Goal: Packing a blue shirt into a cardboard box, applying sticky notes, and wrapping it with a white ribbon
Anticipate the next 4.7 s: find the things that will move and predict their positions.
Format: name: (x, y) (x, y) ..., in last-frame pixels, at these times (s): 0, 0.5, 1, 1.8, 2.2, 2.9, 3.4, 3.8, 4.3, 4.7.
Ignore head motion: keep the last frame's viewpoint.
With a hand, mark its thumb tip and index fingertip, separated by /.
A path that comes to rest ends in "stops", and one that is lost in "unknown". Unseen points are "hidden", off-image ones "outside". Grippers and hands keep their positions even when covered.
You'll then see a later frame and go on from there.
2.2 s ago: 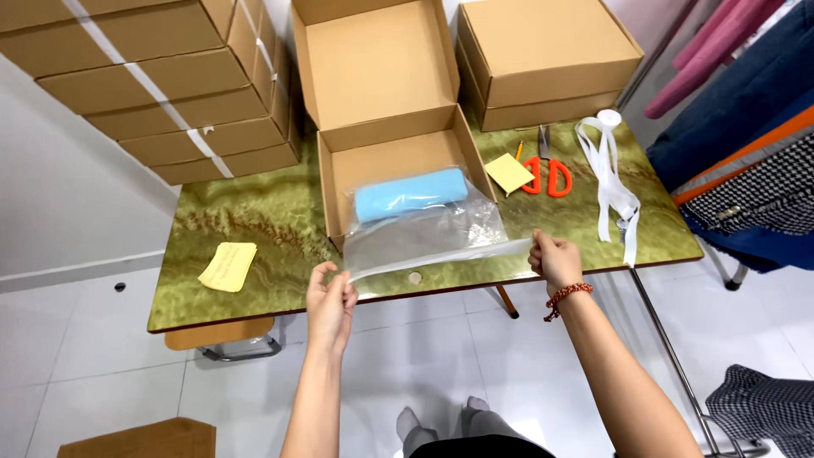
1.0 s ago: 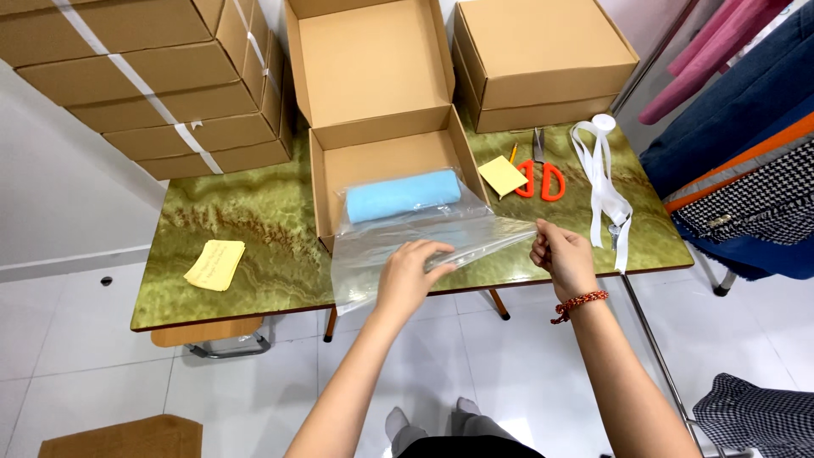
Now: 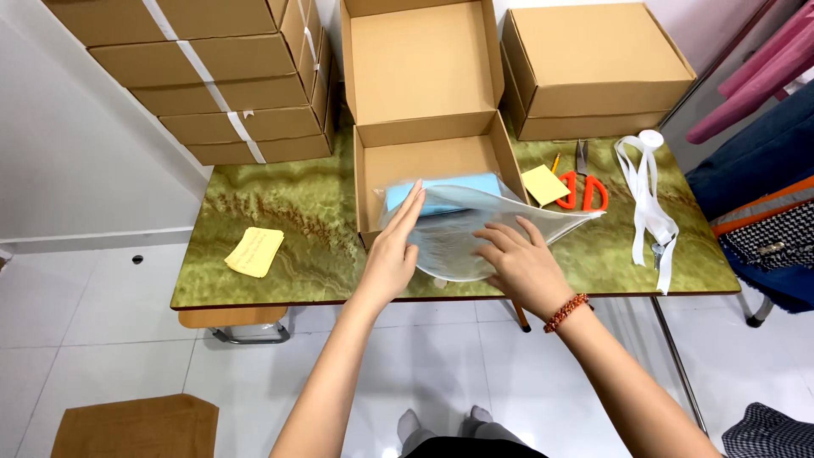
clear plastic zip bag: (460, 229) (469, 234) (477, 265) (495, 242) (528, 142) (409, 189) (391, 201) (379, 195) stops
light blue polo shirt: (443, 193) (443, 193) (443, 193) (420, 159) (412, 102) (459, 172) (501, 194) (517, 215) (432, 301) (447, 378)
left hand: (406, 249)/(424, 191) (399, 262)/(419, 200) (369, 224)/(381, 193) (363, 170)/(374, 153) (394, 155)/(380, 157) (293, 172)/(290, 174) (278, 210)/(274, 216) (321, 229)/(280, 206) (446, 299)/(417, 269) (399, 372)/(355, 323)
right hand: (495, 279)/(484, 254) (429, 237)/(438, 221) (444, 222)/(429, 186) (430, 187)/(416, 159) (407, 128)/(408, 120) (471, 180)/(468, 182) (491, 208)/(508, 199) (500, 227)/(531, 210) (432, 316)/(454, 265) (477, 341)/(476, 329)

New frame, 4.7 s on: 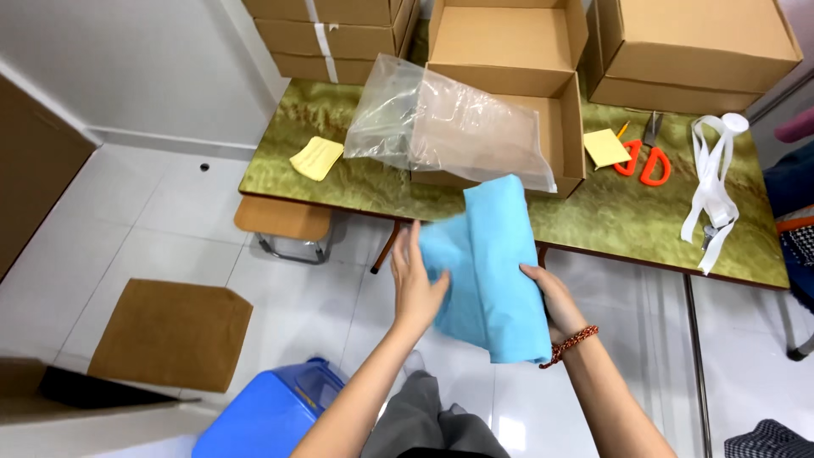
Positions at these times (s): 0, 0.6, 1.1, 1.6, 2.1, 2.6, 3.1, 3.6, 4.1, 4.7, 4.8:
light blue polo shirt: (493, 274) (488, 354) (454, 288) (447, 302) (471, 284) (463, 281) (441, 281) (478, 274) (492, 302) (721, 311) (804, 326)
left hand: (443, 273)/(414, 220) (465, 320)/(475, 297) (448, 251)/(457, 268) (380, 236)/(416, 250) (429, 295)/(428, 241) (427, 256)/(437, 257) (382, 240)/(409, 246) (451, 323)/(454, 247) (474, 249)/(477, 245) (775, 306)/(772, 312) outside
right hand: (520, 268)/(518, 264) (513, 281)/(496, 281) (512, 303)/(544, 210) (484, 268)/(489, 248) (505, 216)/(494, 208) (491, 268)/(520, 185) (495, 221)/(505, 232) (478, 234)/(475, 248) (554, 230)/(544, 233) (784, 318)/(758, 301) outside

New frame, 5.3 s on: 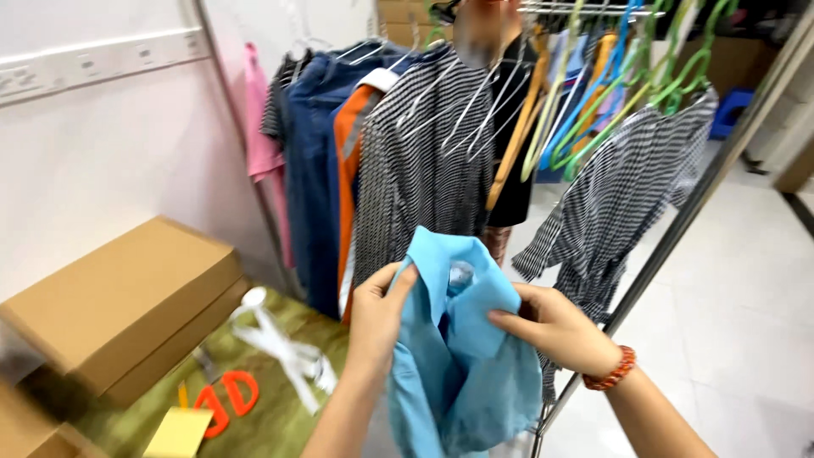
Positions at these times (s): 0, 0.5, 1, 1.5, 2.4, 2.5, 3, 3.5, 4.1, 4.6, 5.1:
light blue polo shirt: (460, 350) (487, 242) (497, 209) (504, 224) (482, 357) (482, 383) (416, 427) (399, 398) (412, 422) (459, 418) (466, 399)
green plastic hanger: hidden (626, 88) (669, 88) (692, 59) (776, 336) (736, 336) (484, 349) (500, 327) (511, 326) (475, 329) (498, 321)
left hand: (413, 268)/(423, 264) (507, 163)/(515, 177) (531, 137)/(539, 146) (523, 152)/(534, 163) (499, 278)/(510, 282) (500, 300)/(512, 306) (414, 333)/(423, 332) (327, 333)/(340, 330) (343, 340)/(352, 331) (409, 343)/(422, 331) (400, 314)/(409, 306)
right hand: (489, 315)/(480, 313) (573, 162)/(584, 176) (639, 88)/(700, 67) (690, 61)/(694, 45) (779, 257)/(791, 292) (714, 257)/(740, 294) (508, 308)/(517, 323) (539, 297)/(542, 312) (529, 286)/(548, 320) (473, 300)/(474, 308) (602, 324)/(572, 344)

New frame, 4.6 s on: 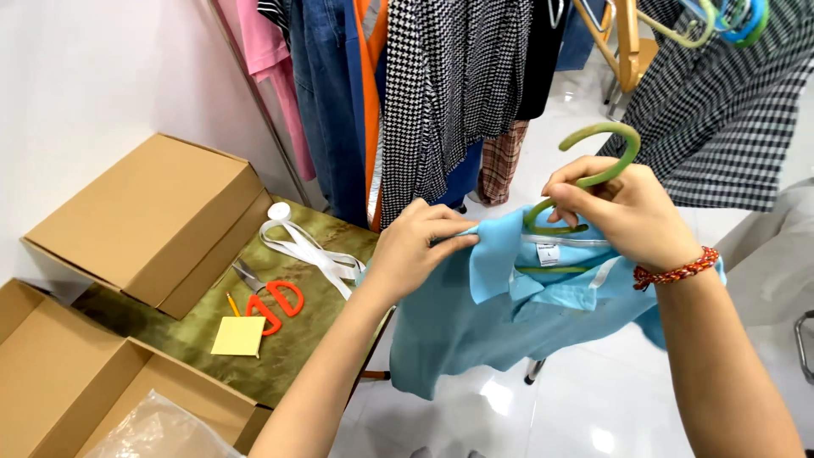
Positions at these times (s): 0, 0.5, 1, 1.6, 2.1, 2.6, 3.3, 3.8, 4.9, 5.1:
clear plastic zip bag: (163, 433) (163, 433) (163, 433) (163, 433) (163, 433) (163, 433) (163, 433) (163, 433) (163, 433) outside
light blue polo shirt: (521, 305) (528, 288) (543, 290) (577, 298) (699, 306) (740, 177) (650, 100) (627, 105) hidden hidden
green plastic hanger: (560, 219) (577, 210) (549, 205) (603, 196) (729, 141) outside outside hidden hidden hidden
left hand: (473, 239)/(483, 226) (459, 210)/(468, 201) (454, 215)/(469, 201) (495, 200)/(509, 191) (594, 150)/(611, 136) (667, 79)/(692, 57) (616, 38)/(640, 36) (514, 139)/(529, 137) outside outside
right hand: (549, 189)/(548, 198) (678, 208)/(632, 231) (773, 206)/(760, 254) (798, 259)/(776, 240) outside outside (717, 12)/outside outside (203, 428)/(219, 388) (224, 395)/(253, 388)

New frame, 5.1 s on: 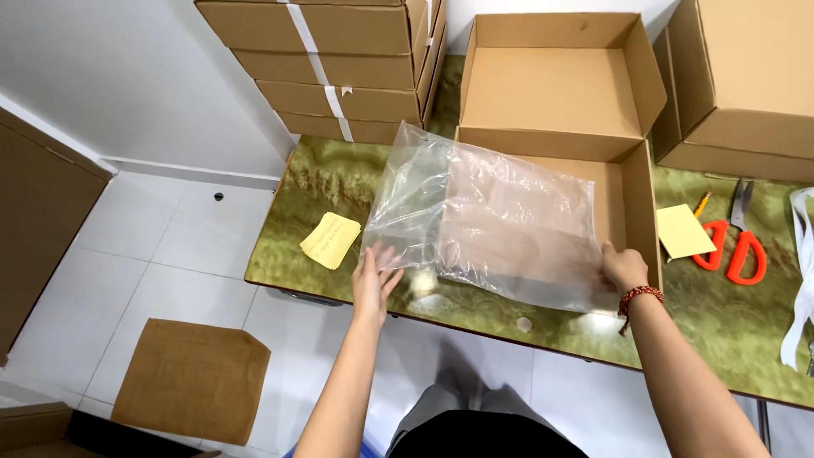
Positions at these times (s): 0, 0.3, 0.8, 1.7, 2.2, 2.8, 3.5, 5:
clear plastic zip bag: (483, 221) (495, 214) (544, 222) (554, 236) (549, 226) (549, 232) (568, 227) (570, 207)
left hand: (367, 246)/(377, 243) (360, 246)/(362, 241) (404, 221)/(398, 218) (442, 153)/(440, 157) (431, 177)/(419, 195) (425, 220)/(420, 223) (666, 307)/(670, 276) (622, 188)/(611, 206)
right hand: (597, 243)/(603, 263) (634, 229)/(628, 236) (680, 252)/(675, 238) (676, 165)/(667, 173) (681, 155)/(675, 159) (698, 263)/(685, 275) (670, 278)/(665, 284) (626, 200)/(614, 200)

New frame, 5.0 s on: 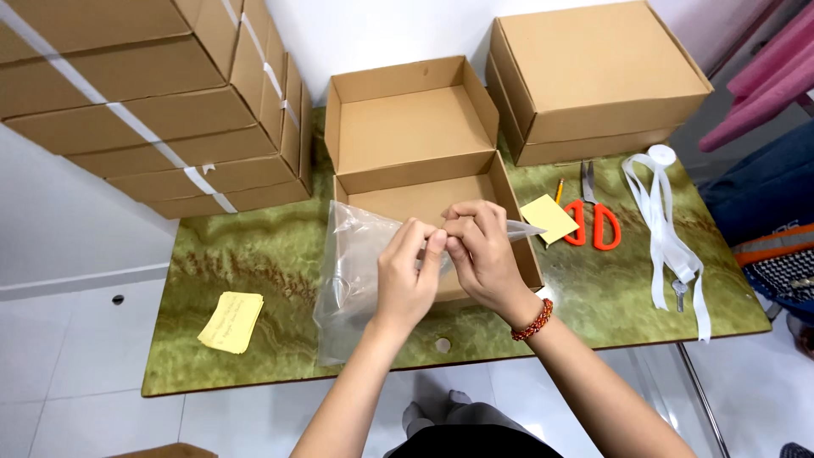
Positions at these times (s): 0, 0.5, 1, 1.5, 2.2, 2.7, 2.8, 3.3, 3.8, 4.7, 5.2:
clear plastic zip bag: (382, 270) (367, 283) (374, 281) (377, 275) (383, 275) (452, 271) (462, 275) (463, 272) (455, 261) (464, 245) (440, 279)
open cardboard box with hinged lid: (417, 169) (417, 169) (417, 169) (417, 169) (417, 169) (417, 169) (417, 169) (417, 169) (417, 169) (439, 182) (401, 214)
left hand: (441, 229)/(442, 245) (358, 226)/(371, 244) (373, 236)/(380, 254) (347, 219)/(360, 230) (436, 251)/(436, 266) (372, 283)/(364, 261) (354, 286)/(319, 262) (346, 248)/(327, 241) (315, 151)/(319, 165) (343, 165)/(333, 160) (299, 252)/(278, 207)
right hand: (449, 238)/(444, 237) (364, 235)/(370, 239) (380, 250)/(384, 238) (423, 240)/(427, 232) (537, 187)/(498, 223) (556, 235)/(545, 221) (559, 242)/(548, 228) (558, 236)/(544, 223) (527, 184)/(518, 183) (512, 173)/(511, 171) (473, 194)/(471, 193)

